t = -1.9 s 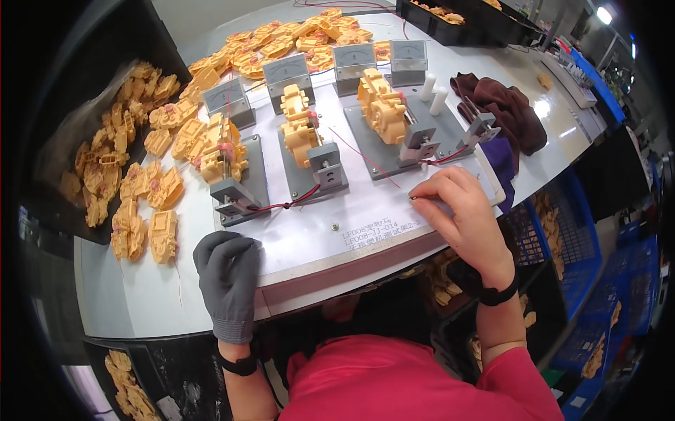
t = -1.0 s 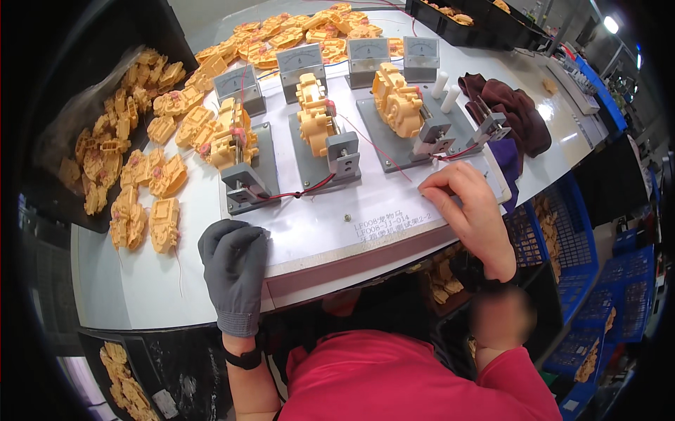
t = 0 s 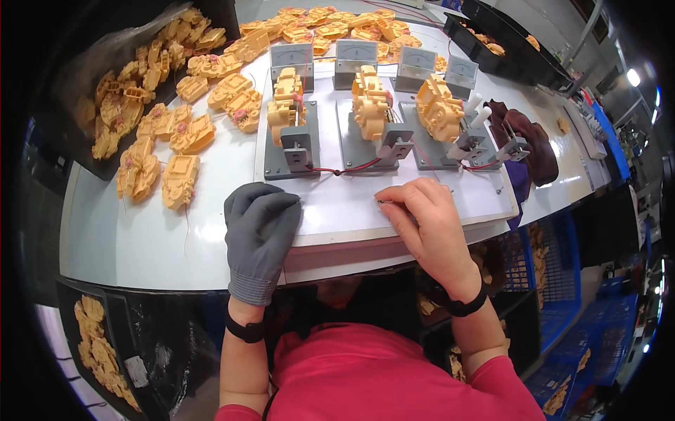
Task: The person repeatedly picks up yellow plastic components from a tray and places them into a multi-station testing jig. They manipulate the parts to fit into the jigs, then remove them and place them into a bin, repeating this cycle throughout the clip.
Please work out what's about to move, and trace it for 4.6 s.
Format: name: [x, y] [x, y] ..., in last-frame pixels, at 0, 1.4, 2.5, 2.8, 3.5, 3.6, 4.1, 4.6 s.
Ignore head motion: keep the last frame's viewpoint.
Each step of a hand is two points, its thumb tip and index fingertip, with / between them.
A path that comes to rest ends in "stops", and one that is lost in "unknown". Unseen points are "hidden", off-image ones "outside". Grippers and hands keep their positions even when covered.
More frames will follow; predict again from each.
left hand: [294, 214]/[290, 202] [298, 215]/[295, 201] [290, 210]/[287, 195] [290, 208]/[287, 192] [288, 203]/[283, 186] [287, 204]/[281, 188] [286, 204]/[282, 187] [292, 201]/[286, 184]
right hand: [386, 209]/[385, 200] [392, 198]/[391, 194] [384, 192]/[387, 188] [386, 191]/[389, 187] stops

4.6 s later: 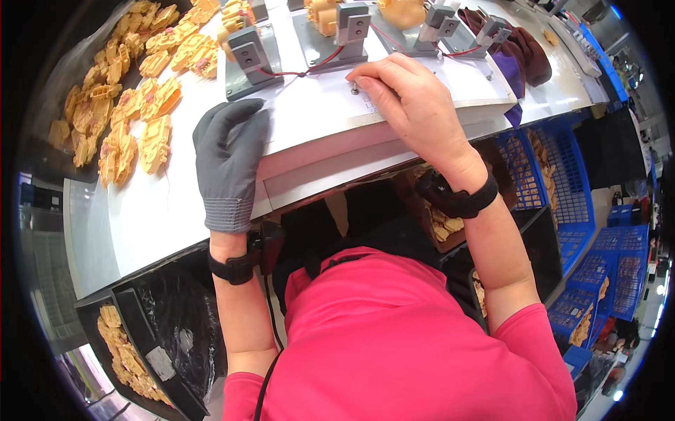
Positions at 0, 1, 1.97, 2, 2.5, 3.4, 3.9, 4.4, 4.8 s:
left hand: [262, 120]/[255, 107] [266, 125]/[259, 110] [233, 165]/[228, 154] [237, 164]/[230, 151] [263, 153]/[257, 135] [269, 149]/[264, 132] [267, 144]/[263, 129] stops
right hand: [363, 82]/[360, 79] [367, 81]/[362, 76] [346, 127]/[337, 105] [346, 125]/[339, 102] [375, 118]/[368, 86] [365, 112]/[363, 99] [365, 104]/[366, 95] [451, 87]/[447, 79] [441, 84]/[442, 80]

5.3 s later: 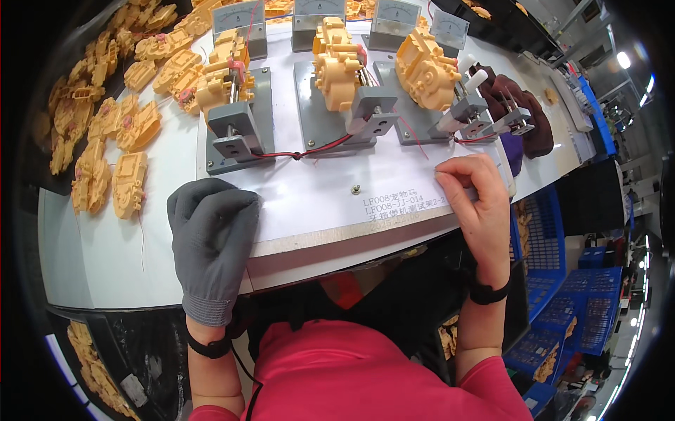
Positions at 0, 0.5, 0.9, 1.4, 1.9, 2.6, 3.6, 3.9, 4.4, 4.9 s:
right hand: [441, 178]/[444, 169] [444, 177]/[448, 164] [445, 177]/[448, 166] [435, 186]/[446, 165] [365, 197]/[373, 182] [330, 179]/[334, 167] [336, 177]/[333, 166] stops

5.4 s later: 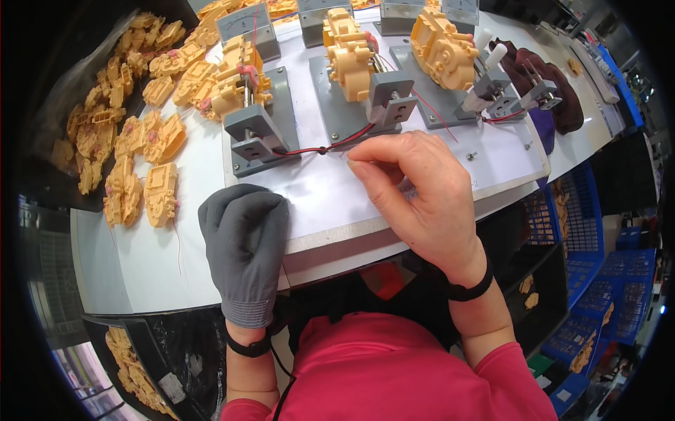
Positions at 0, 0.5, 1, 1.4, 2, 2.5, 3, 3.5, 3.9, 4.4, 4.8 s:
yellow plastic gearbox: [237, 80] [237, 80] [237, 80] [237, 80] [243, 68] [223, 83] [471, 241] [542, 238] hidden hidden hidden
grey sliding contact plate: [252, 151] [252, 151] [252, 151] [252, 151] [254, 159] [244, 182] hidden hidden hidden [262, 149] [262, 149]
left hand: [279, 215]/[272, 204] [279, 211]/[273, 197] [248, 212]/[249, 181] [199, 90]/[223, 53] [276, 80]/[246, 38] [245, 54]/[232, 30] [413, 265]/[447, 156] [186, 241]/[144, 210] [195, 236]/[165, 204] [226, 233]/[216, 197] [240, 239]/[236, 206]
right hand: [363, 167]/[361, 155] [362, 167]/[363, 157] [282, 180]/[284, 112] [275, 177]/[268, 108] [261, 193]/[251, 142] [244, 217]/[245, 172] [447, 294]/[452, 177] [550, 232]/[541, 228] [576, 226]/[573, 219] [483, 227]/[483, 210] [398, 189]/[401, 179]

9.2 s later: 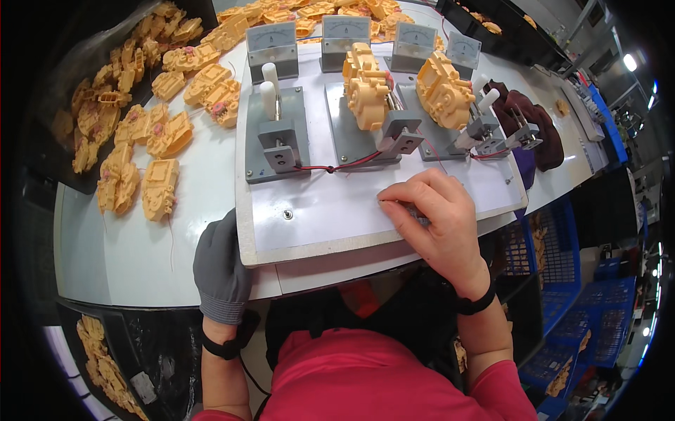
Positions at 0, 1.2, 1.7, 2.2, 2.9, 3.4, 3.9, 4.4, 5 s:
grey sliding contact plate: [407, 143] [407, 143] [407, 143] [407, 143] [407, 143] [407, 143] [407, 143] [394, 163] [408, 153]
right hand: [387, 205]/[391, 200] [390, 204]/[390, 196] [386, 205]/[391, 200] [390, 204]/[391, 198] [387, 203]/[393, 201] [385, 199]/[392, 198] [385, 176]/[408, 127] [376, 172]/[388, 146] [391, 167]/[397, 137]

